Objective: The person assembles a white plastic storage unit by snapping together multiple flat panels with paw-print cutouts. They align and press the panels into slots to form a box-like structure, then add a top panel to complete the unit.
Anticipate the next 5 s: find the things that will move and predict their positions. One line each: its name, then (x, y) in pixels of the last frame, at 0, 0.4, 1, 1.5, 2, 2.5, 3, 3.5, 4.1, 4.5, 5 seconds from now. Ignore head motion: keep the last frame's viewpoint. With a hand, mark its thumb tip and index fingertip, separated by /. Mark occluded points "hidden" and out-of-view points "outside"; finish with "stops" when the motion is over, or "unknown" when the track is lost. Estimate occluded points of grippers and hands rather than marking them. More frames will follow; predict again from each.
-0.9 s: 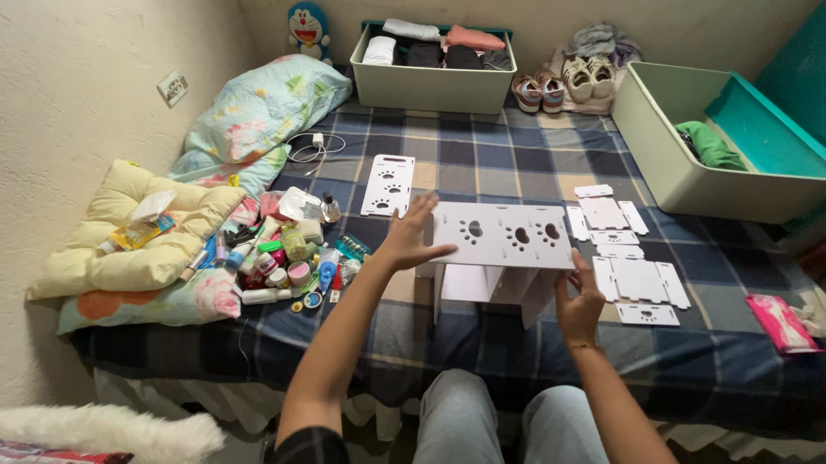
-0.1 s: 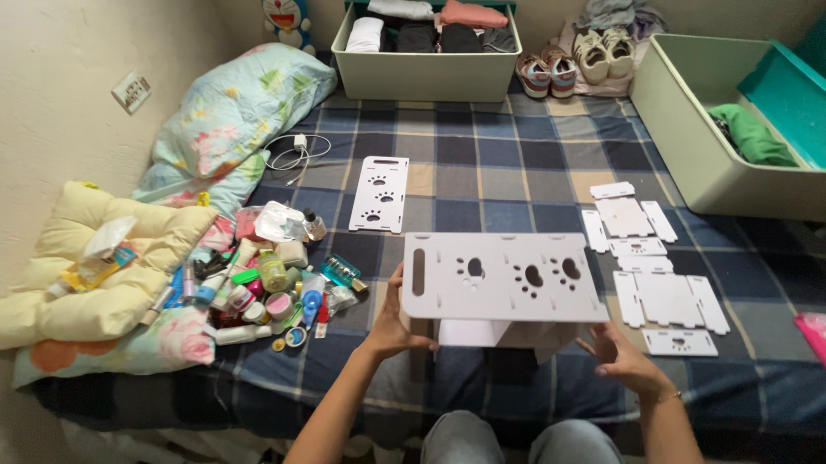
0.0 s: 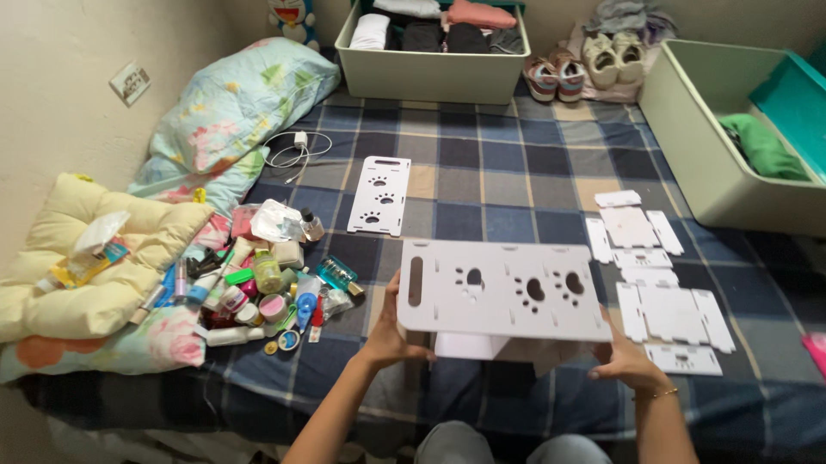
partly assembled white storage unit: (501, 300) (499, 300) (504, 274) (487, 312) (489, 309) (503, 295) (489, 265) (490, 259) (503, 239) (522, 223) (516, 224)
left hand: (437, 362)/(407, 273) (438, 358)/(407, 272) (439, 308)/(416, 252) (432, 279)/(421, 285) (428, 277)/(427, 290) (414, 283)/(424, 310) (403, 262)/(415, 265) (446, 280)/(428, 250) (581, 268)/(604, 221) (575, 256)/(584, 227) (569, 251)/(591, 208)
right hand: (592, 377)/(587, 308) (591, 354)/(564, 325) (586, 307)/(561, 269) (559, 275)/(535, 287) (563, 273)/(534, 282) (572, 297)/(557, 309) (547, 297)/(541, 295) (550, 286)/(560, 242) (568, 286)/(550, 223) (571, 271)/(568, 191) (566, 271)/(566, 195)

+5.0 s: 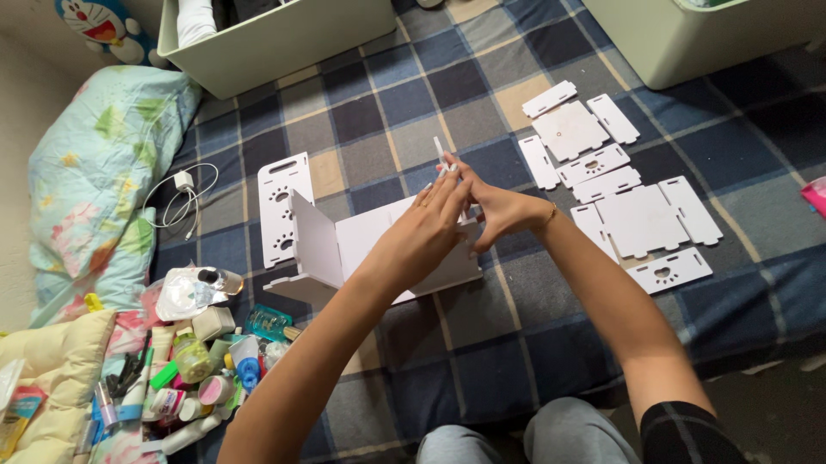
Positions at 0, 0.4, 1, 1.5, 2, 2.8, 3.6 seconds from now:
partly assembled white storage unit: (374, 242) (365, 249) (391, 269) (434, 314) (440, 326) (452, 312) (452, 312)
left hand: (460, 236)/(464, 177) (460, 250)/(456, 189) (354, 327)/(341, 311) (370, 375)/(363, 361) (335, 377)/(321, 361) (272, 246)/(272, 258) (273, 256)/(282, 256)
right hand: (472, 251)/(447, 154) (471, 254)/(442, 157) (484, 275)/(464, 242) (530, 316)/(518, 299) (546, 345)/(532, 262) (474, 333)/(476, 310) (477, 394)/(482, 365)

